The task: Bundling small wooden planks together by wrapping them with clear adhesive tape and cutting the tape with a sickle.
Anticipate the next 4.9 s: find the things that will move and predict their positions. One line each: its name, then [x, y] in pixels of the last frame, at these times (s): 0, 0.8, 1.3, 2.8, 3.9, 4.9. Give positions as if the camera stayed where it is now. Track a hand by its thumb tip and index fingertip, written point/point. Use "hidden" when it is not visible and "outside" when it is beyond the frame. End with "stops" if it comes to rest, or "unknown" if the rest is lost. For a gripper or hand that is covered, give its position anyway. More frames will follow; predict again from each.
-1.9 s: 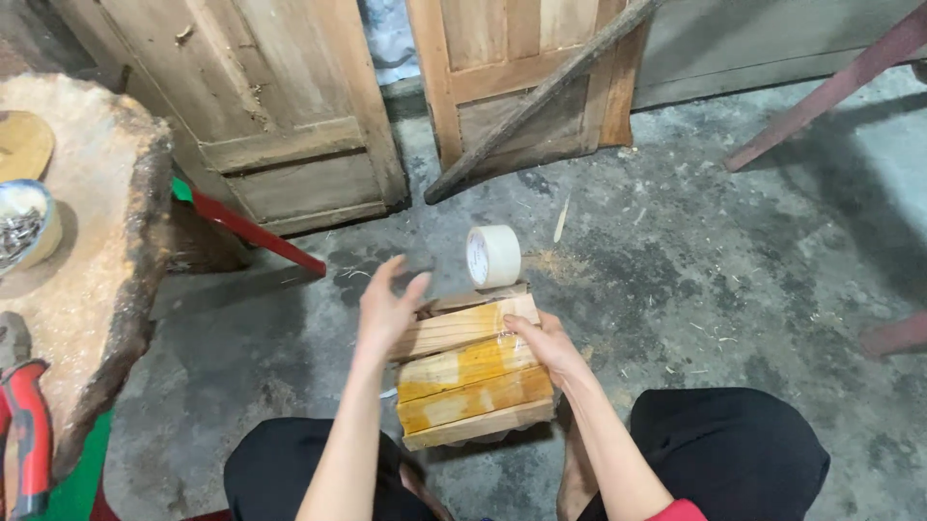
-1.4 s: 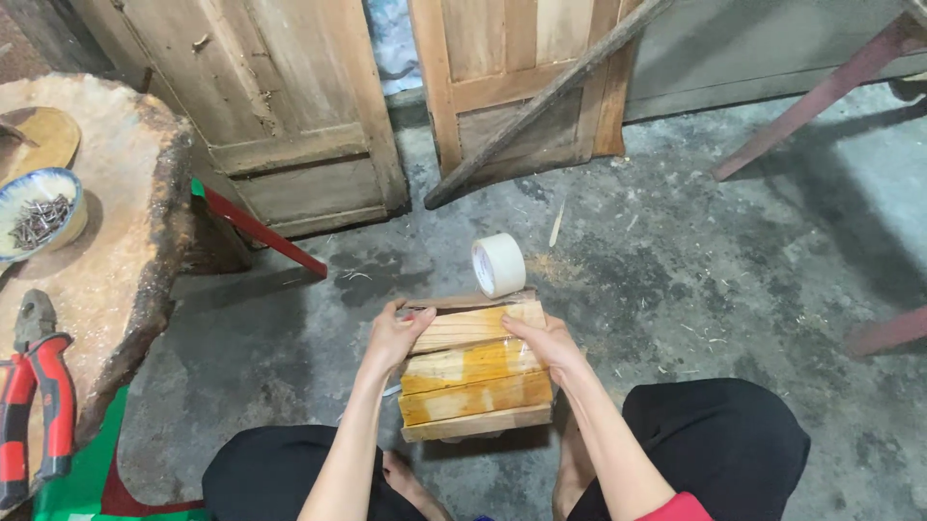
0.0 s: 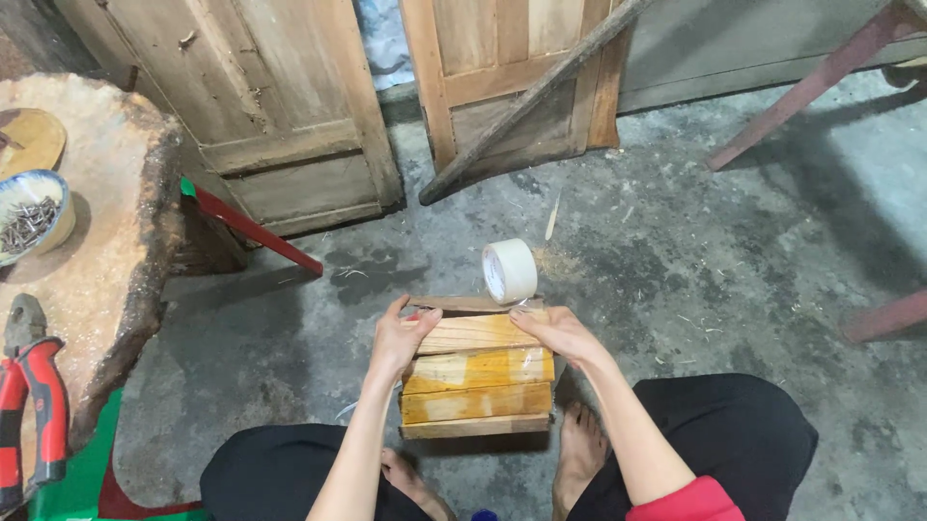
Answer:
roll of clear adhesive tape: [510, 271] [494, 272] [490, 285] [480, 241] [482, 253] [481, 252]
bundle of small wooden planks: [477, 366] [456, 317] [453, 324] [443, 331] [449, 337] [447, 338]
left hand: [443, 313]/[408, 298] [391, 297]/[391, 294] [512, 321]/[490, 296] [498, 277]/[494, 264] [501, 291]/[498, 278] [502, 284]/[498, 267]
right hand: [503, 316]/[514, 328] [500, 304]/[504, 317] [497, 318]/[495, 331] [475, 328]/[490, 336] [472, 307]/[492, 304] [491, 284]/[494, 285]

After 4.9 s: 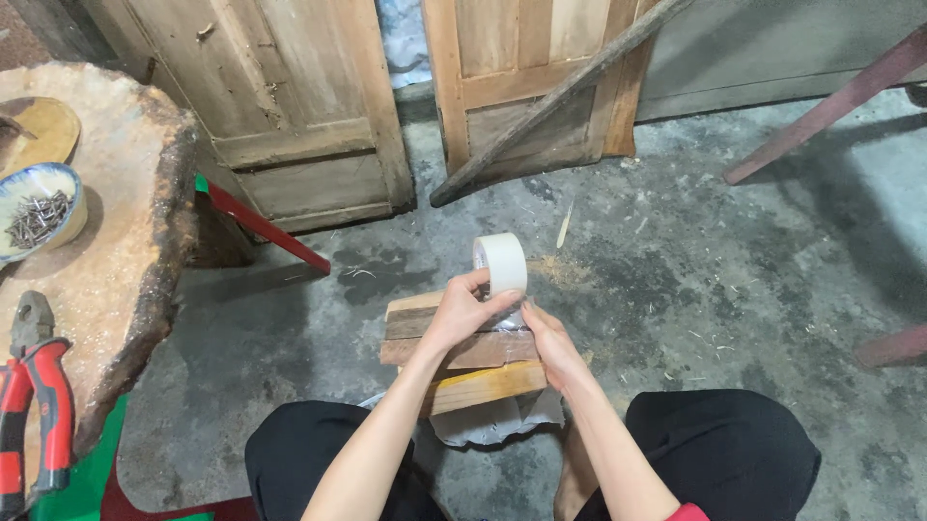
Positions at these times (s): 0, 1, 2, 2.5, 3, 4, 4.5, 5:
left hand: [521, 299]/[516, 281] [506, 322]/[457, 271] [514, 321]/[460, 277] [512, 318]/[461, 278] [507, 313]/[471, 289] [502, 321]/[475, 295] [524, 308]/[477, 249] [512, 302]/[482, 238]
right hand: [510, 299]/[511, 298] [498, 335]/[502, 305] [489, 363]/[485, 350] [518, 335]/[522, 343] [502, 304]/[497, 305] [498, 315]/[499, 308] [497, 326]/[498, 317] [496, 333]/[495, 323]

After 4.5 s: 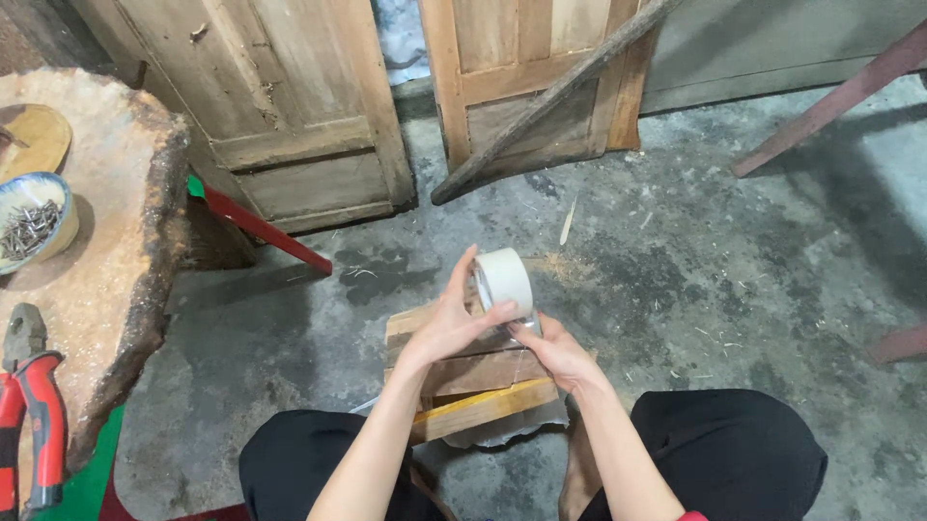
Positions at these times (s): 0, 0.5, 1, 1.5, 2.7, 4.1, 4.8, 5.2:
roll of clear adhesive tape: [503, 284] [502, 272] [498, 265] stops
left hand: [524, 309]/[476, 248] [512, 302]/[480, 237] [510, 296]/[483, 235] [512, 339]/[462, 262] [508, 333]/[457, 269] [508, 335]/[460, 269] [505, 325]/[458, 258] [510, 332]/[463, 261]
right hand: [497, 326]/[499, 317] [497, 333]/[496, 323] [506, 312]/[509, 313] [515, 317]/[530, 324] [515, 318]/[516, 327] [497, 377]/[515, 321] [516, 407]/[510, 375] [516, 376]/[512, 355]

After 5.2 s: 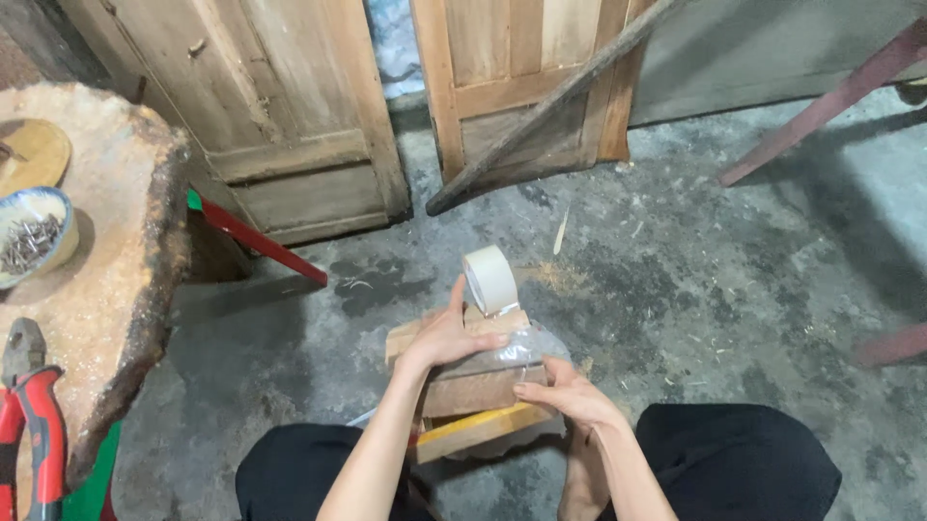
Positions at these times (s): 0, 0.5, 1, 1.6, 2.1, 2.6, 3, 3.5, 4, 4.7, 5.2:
roll of clear adhesive tape: [490, 279] [490, 279] [490, 279] [490, 279] [490, 279] [495, 288] [497, 298] [496, 288] [494, 277] [501, 296] [501, 296]
left hand: [509, 342]/[462, 272] [513, 338]/[462, 273] [512, 333]/[480, 298] [509, 323]/[481, 309] [506, 325]/[482, 308] [489, 302]/[458, 288] [489, 310]/[467, 281] [475, 279]/[484, 271] [470, 276]/[470, 282] [460, 302]/[441, 266] [435, 363]/[370, 324]
right hand: [516, 386]/[511, 365] [525, 337]/[532, 343] [521, 339]/[509, 349] [492, 325]/[500, 341] [505, 326]/[509, 339] [509, 326]/[503, 334] [503, 333]/[505, 345] [516, 340]/[507, 353] [524, 344]/[517, 363] [527, 344]/[514, 361] [500, 356]/[506, 365]

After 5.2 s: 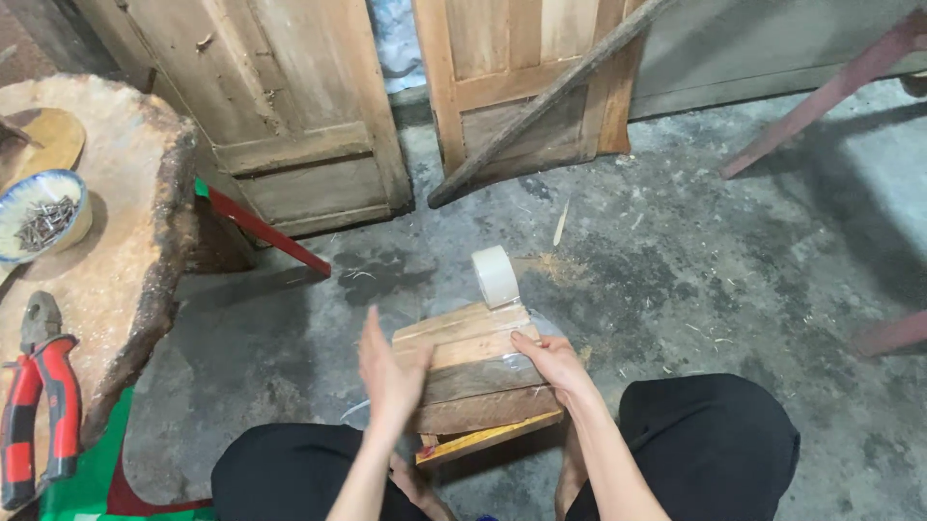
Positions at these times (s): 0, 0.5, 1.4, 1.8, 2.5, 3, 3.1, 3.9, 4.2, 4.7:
left hand: [434, 344]/[371, 306] [513, 340]/[464, 295] [503, 328]/[459, 290] [501, 326]/[469, 297] [495, 322]/[470, 300] [497, 319]/[474, 302] [495, 318]/[475, 305] [486, 320]/[474, 307] [502, 320]/[467, 307] [503, 318]/[470, 308]
right hand: [498, 338]/[504, 348] [515, 321]/[519, 342] [515, 305]/[512, 316] [508, 321]/[506, 323] [514, 322]/[512, 330] [511, 322]/[511, 332] [506, 317]/[507, 323] [513, 318]/[517, 328] stops

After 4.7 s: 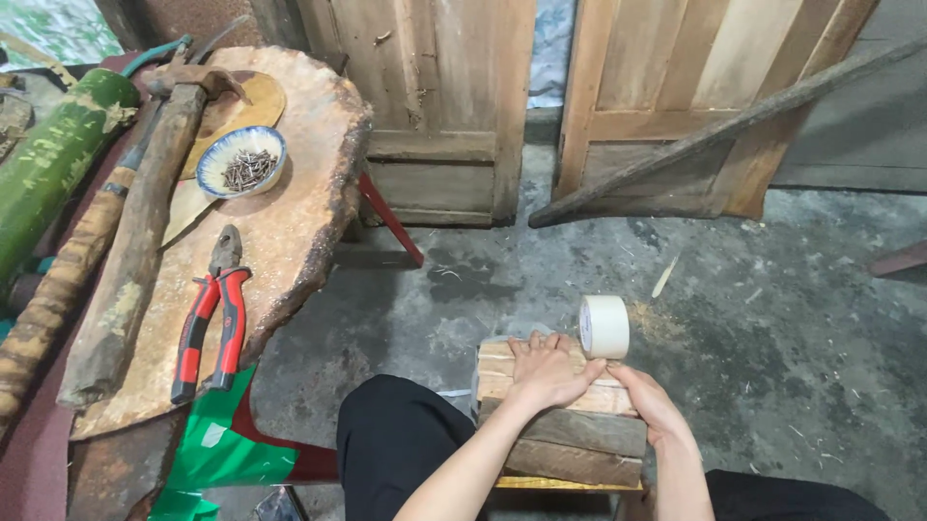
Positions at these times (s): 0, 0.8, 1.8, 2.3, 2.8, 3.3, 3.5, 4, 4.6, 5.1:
roll of clear adhesive tape: [604, 327] [604, 327] [604, 327] [604, 327] [604, 327] [625, 315] [626, 317] [635, 318] [641, 316] [633, 311]
bundle of small wooden planks: [559, 412] [558, 412] [556, 425] [554, 430] [557, 424] [568, 382] [568, 379] [571, 377] [577, 377] [570, 374]
left hand: [605, 360]/[565, 338] [600, 361]/[566, 341] [527, 380]/[518, 340] [535, 399]/[497, 343] [506, 378]/[463, 360] [504, 345]/[498, 340] [507, 346]/[501, 338] [525, 350]/[522, 372] [524, 363]/[530, 355] [512, 375]/[511, 395]
right hand: [609, 365]/[599, 372] [617, 362]/[605, 370] [607, 374]/[603, 378] [616, 378]/[604, 375] [619, 378]/[609, 379] [635, 359]/[622, 352] [633, 359]/[631, 355] [630, 357]/[630, 352] [653, 346]/[637, 379] [647, 356]/[635, 366]

